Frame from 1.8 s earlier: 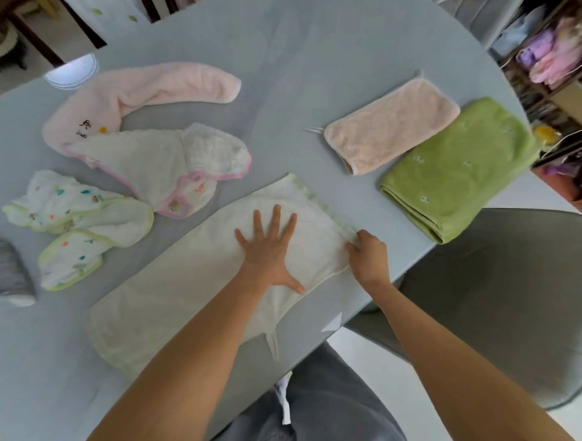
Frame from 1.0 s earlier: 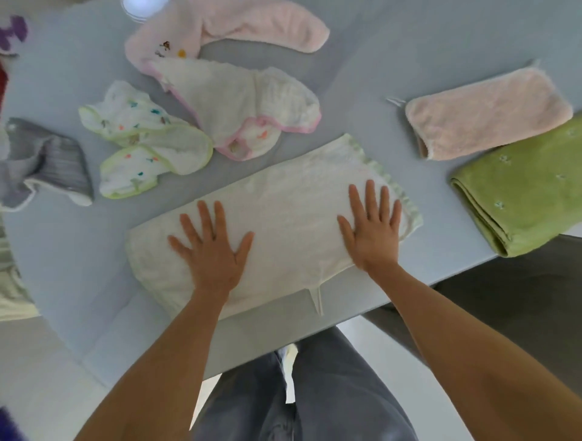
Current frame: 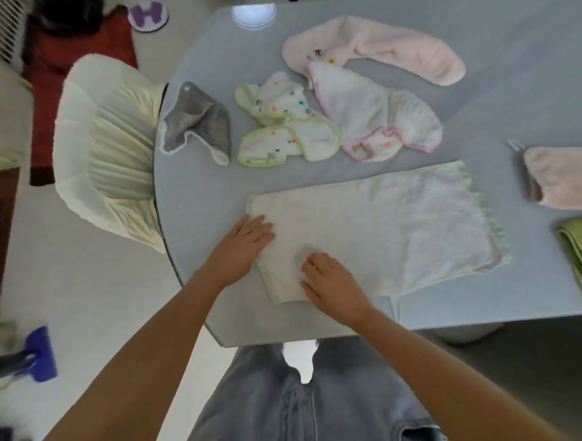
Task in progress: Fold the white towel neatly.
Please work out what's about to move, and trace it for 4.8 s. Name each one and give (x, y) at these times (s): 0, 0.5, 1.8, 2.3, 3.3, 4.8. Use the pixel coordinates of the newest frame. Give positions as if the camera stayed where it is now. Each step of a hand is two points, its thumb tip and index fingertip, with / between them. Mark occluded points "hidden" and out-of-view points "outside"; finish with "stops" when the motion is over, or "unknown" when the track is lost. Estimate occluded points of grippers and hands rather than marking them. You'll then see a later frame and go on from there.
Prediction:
white towel with pale green ends: (373, 232) (361, 228) (335, 271) (371, 257) (389, 270) (397, 258)
left hand: (236, 261)/(263, 239) (241, 232)/(273, 225) (339, 221)/(341, 225) (399, 189)/(397, 187) (366, 203)/(361, 196) (376, 210)/(377, 201)
right hand: (304, 280)/(307, 269) (286, 298)/(280, 294) (387, 296)/(372, 301) (447, 262)/(445, 267) (449, 233)/(447, 222) (447, 212)/(450, 211)

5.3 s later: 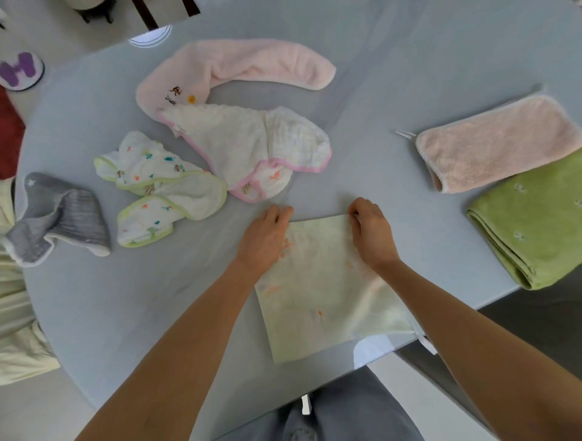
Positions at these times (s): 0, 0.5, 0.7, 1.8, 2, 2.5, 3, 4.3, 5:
white towel with pale green ends: (326, 286) (310, 280) (313, 275) (316, 273) (318, 268) (327, 268) (328, 268) (319, 261) (328, 294)
left hand: (280, 248)/(284, 221) (358, 260)/(352, 229) (366, 264)/(357, 222) (336, 249)/(326, 213) (336, 244)/(326, 209) (323, 259)/(319, 228) (323, 270)/(308, 230) (368, 328)/(334, 279) (317, 324)/(326, 321)
right hand: (359, 219)/(354, 217) (384, 287)/(388, 278) (397, 295)/(398, 284) (378, 302)/(385, 287) (374, 288)/(375, 262) (376, 300)/(394, 279) (371, 339)/(376, 303) (391, 283)/(359, 268) (392, 297)/(377, 300)

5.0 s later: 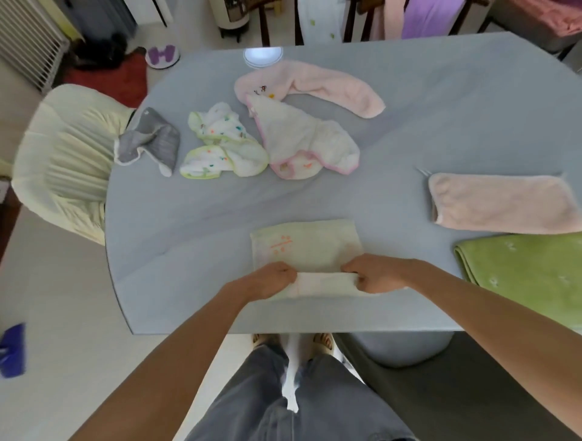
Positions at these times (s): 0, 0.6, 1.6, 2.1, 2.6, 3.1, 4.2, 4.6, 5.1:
white towel with pale green ends: (309, 257) (311, 259) (312, 256) (308, 256) (310, 257) (307, 259) (337, 224) (442, 209) (494, 202)
left hand: (292, 275)/(299, 279) (275, 262)/(268, 247) (280, 229)/(278, 220) (299, 225)/(295, 221) (289, 236)/(296, 218) (294, 247)/(276, 221) (292, 178)/(291, 189) (396, 173)/(387, 184) (451, 174)/(435, 184)
right hand: (359, 278)/(347, 281) (350, 237)/(354, 240) (351, 241)/(353, 227) (357, 241)/(362, 235) (352, 246)/(356, 220) (333, 252)/(362, 239) (404, 216)/(406, 229) (542, 202)/(547, 206) outside

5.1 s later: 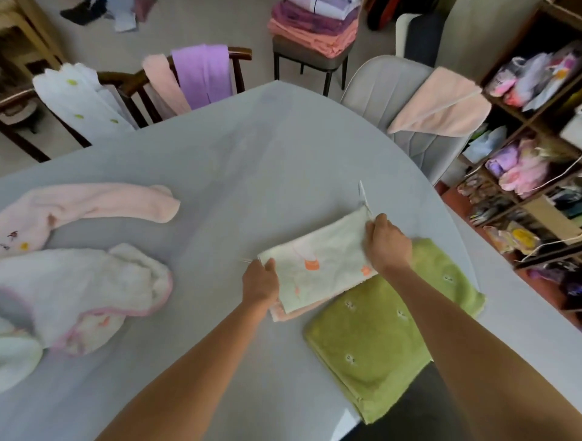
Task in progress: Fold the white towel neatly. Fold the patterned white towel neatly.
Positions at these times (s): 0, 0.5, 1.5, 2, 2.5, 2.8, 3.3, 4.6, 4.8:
white towel with pale green ends: (323, 260) (317, 265) (338, 261) (333, 255) stops
patterned white towel with pink trim: (82, 291) (82, 291) (82, 291) (91, 289) (100, 337) (105, 386) (141, 433) (73, 368) (74, 404)
left hand: (269, 259)/(264, 268) (266, 262)/(259, 269) (251, 275)/(246, 248) (31, 359)/(34, 338) (58, 359)/(66, 349) (34, 384)/(2, 419) (33, 411)/(46, 425) outside outside
right hand: (374, 220)/(378, 229) (362, 227)/(368, 234) (298, 249)/(307, 245) (124, 314)/(122, 271) (93, 349)/(95, 351) (142, 359)/(132, 373) (147, 439)/(178, 436) (167, 392)/(132, 372) outside

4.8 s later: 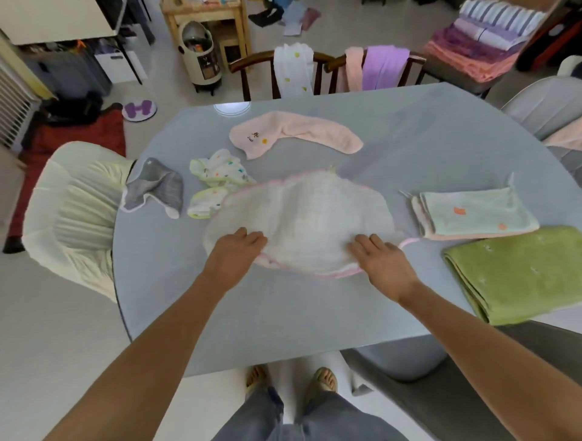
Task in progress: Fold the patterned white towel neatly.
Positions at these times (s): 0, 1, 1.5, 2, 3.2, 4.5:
patterned white towel with pink trim: (305, 223) (296, 272) (308, 265) (345, 254) (302, 269) (295, 270)
left hand: (241, 261)/(255, 252) (304, 276)/(302, 246) (335, 293)/(325, 237) (383, 239)/(368, 224) (254, 264)/(256, 270) (241, 287)/(235, 282)
right hand: (376, 260)/(354, 244) (376, 264)/(390, 254) (396, 257)/(398, 259) (431, 238)/(425, 230) (276, 246)/(262, 236) (251, 231)/(241, 224)

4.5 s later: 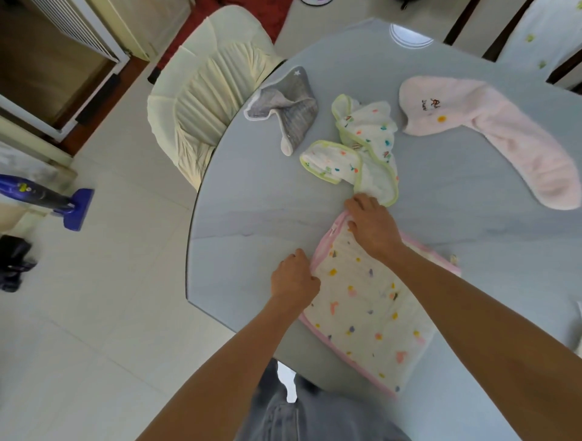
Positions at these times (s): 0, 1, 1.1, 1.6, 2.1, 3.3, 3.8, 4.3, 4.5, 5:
patterned white towel with pink trim: (373, 305) (333, 274) (333, 275) (323, 263) (336, 271) (342, 275) (337, 278) (331, 278) (332, 273) (402, 297)
left hand: (306, 276)/(304, 264) (260, 237)/(264, 220) (277, 235)/(269, 220) (249, 225)/(259, 216) (324, 295)/(336, 280) (340, 302)/(322, 273) (319, 296)/(318, 254) (291, 262)/(264, 260) (294, 249)/(278, 251) (374, 239)/(356, 235)
right hand: (354, 221)/(349, 205) (336, 198)/(322, 193) (335, 197)/(322, 193) (337, 198)/(327, 190) (399, 263)/(393, 258) (341, 266)/(341, 238) (366, 278)/(390, 257) (379, 270)/(399, 276) (381, 267)/(392, 275) (483, 331)/(484, 338)

